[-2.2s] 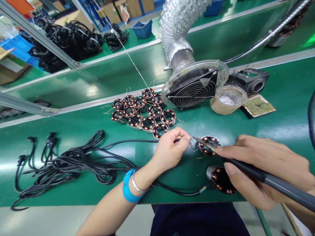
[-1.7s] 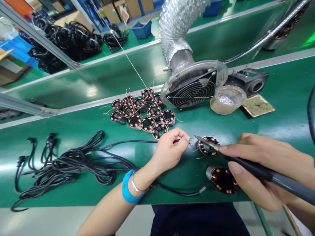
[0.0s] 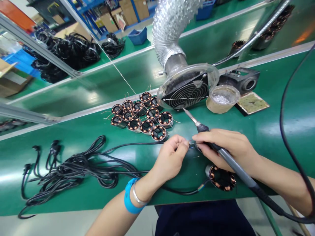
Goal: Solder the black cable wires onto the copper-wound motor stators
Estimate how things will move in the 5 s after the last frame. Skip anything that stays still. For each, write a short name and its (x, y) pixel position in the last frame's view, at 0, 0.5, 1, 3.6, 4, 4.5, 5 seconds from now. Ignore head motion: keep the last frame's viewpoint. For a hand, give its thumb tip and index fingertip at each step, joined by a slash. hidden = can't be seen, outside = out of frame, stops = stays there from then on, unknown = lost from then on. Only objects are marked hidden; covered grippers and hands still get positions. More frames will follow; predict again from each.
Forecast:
soldering iron: (225, 155) (261, 152) (257, 157) hidden (223, 165) (228, 158) (231, 157)
left hand: (190, 140)/(185, 149) (189, 141)/(186, 150) (190, 141)/(187, 151) (193, 147)/(188, 156) (194, 144)/(187, 155) (195, 146)/(191, 156) (194, 146)/(189, 153)
right hand: (202, 142)/(194, 141) (241, 146)/(229, 146) (233, 151)/(221, 149) unknown

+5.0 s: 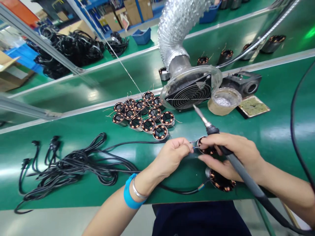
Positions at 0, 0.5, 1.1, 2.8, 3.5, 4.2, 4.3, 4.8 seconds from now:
soldering iron: (231, 157) (227, 156) (269, 172) (262, 198) (286, 146) (220, 153) (220, 151) (224, 153)
bundled black power cable: (83, 159) (83, 159) (84, 161) (87, 159) (82, 162) (83, 161) (83, 160) (94, 153)
right hand: (200, 152)/(198, 146) (207, 148)/(200, 144) (242, 161)/(234, 157) (243, 181)/(226, 175) (258, 131)/(254, 121) (206, 147)/(196, 147) (206, 146)/(197, 145) (206, 147)/(199, 146)

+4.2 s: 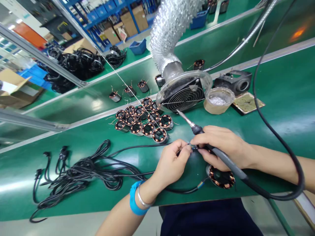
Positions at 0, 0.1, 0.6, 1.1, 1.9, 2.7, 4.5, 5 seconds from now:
soldering iron: (216, 151) (215, 149) (219, 150) (220, 152) (218, 146) (222, 144) hidden (117, 47)
copper-wound motor stator: (204, 145) (204, 145) (204, 144) (204, 144) (205, 144) (205, 141) hidden (121, 61)
bundled black power cable: (90, 165) (90, 165) (99, 158) (101, 157) (87, 166) (91, 164) outside (6, 36)
left hand: (191, 145)/(187, 155) (192, 146)/(188, 155) (196, 150)/(193, 153) (200, 144)/(192, 149) (192, 147)/(192, 150) (174, 155)/(182, 141) outside (5, 44)/(14, 39)
right hand: (203, 146)/(193, 147) (203, 145)/(193, 145) (203, 146)/(195, 145) (202, 147)/(195, 144) (199, 145)/(193, 136) (203, 143)/(196, 134) unknown

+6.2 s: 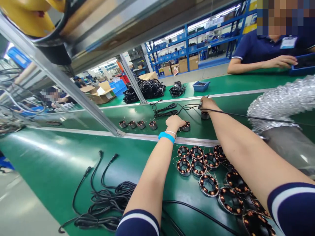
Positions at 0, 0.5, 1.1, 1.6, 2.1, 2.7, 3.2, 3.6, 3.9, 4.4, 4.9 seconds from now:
soldering iron: hidden hidden (216, 104) outside hidden outside outside outside outside outside outside
copper-wound motor stator: (205, 112) hidden hidden (243, 177) stops
copper-wound motor stator: (186, 126) (182, 127) (169, 126) (206, 215) outside outside outside outside outside outside outside
copper-wound motor stator: hidden hidden (162, 125) (198, 205) outside outside stops
bundled black power cable: (111, 200) (111, 200) (111, 200) (111, 200) (111, 200) (111, 200) (111, 200) (111, 200) (111, 200) (111, 200) (125, 200)
left hand: (187, 124)/(177, 121) (178, 125)/(171, 124) (167, 127)/(159, 131) outside outside outside outside outside outside outside outside/(239, 232)

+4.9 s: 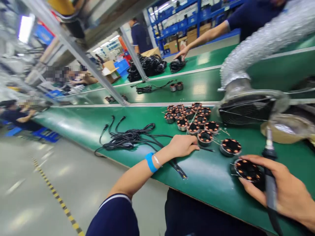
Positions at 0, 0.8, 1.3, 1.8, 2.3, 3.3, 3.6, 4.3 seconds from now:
soldering iron: (270, 177) (272, 171) (260, 166) (249, 170) (259, 163) outside outside (300, 197)
copper-wound motor stator: (248, 171) (256, 169) (249, 166) (247, 165) (245, 165) (249, 165) stops
bundled black power cable: (130, 137) (136, 136) (138, 135) (138, 135) (139, 134) (143, 134) stops
left hand: (200, 148)/(196, 147) (233, 154)/(223, 168) (227, 155)/(224, 165) (224, 148)/(217, 157) (227, 157)/(220, 160) (229, 152)/(225, 156) (231, 152)/(225, 157) (232, 152)/(225, 158)
right hand: (242, 175)/(246, 159) (243, 159)/(245, 153) (234, 156)/(239, 149) (229, 160)/(229, 154) (240, 155)/(234, 147) (292, 173)/(280, 163) (286, 170)/(277, 163) (273, 181)/(262, 171)

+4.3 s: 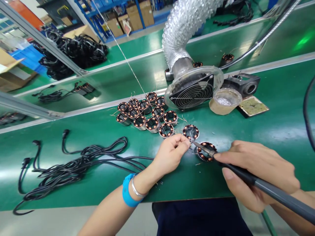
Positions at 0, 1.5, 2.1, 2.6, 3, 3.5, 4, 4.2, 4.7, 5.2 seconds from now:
soldering iron: (249, 178) (250, 175) (257, 173) (252, 162) (226, 159) (225, 159) (223, 158) (245, 160) (262, 166) (257, 184)
left hand: (192, 142)/(188, 148) (191, 142)/(188, 148) (191, 142)/(188, 148) (191, 142)/(188, 149) (194, 147)/(189, 155) (192, 144)/(187, 152) stops
right hand: (226, 165)/(217, 161) (229, 163)/(219, 159) (235, 164)/(226, 157) (231, 157)/(239, 142) (200, 148)/(198, 149) (202, 150)/(198, 147) (203, 146)/(197, 144) (217, 146)/(211, 136) (235, 157)/(228, 156) (231, 170)/(220, 165)

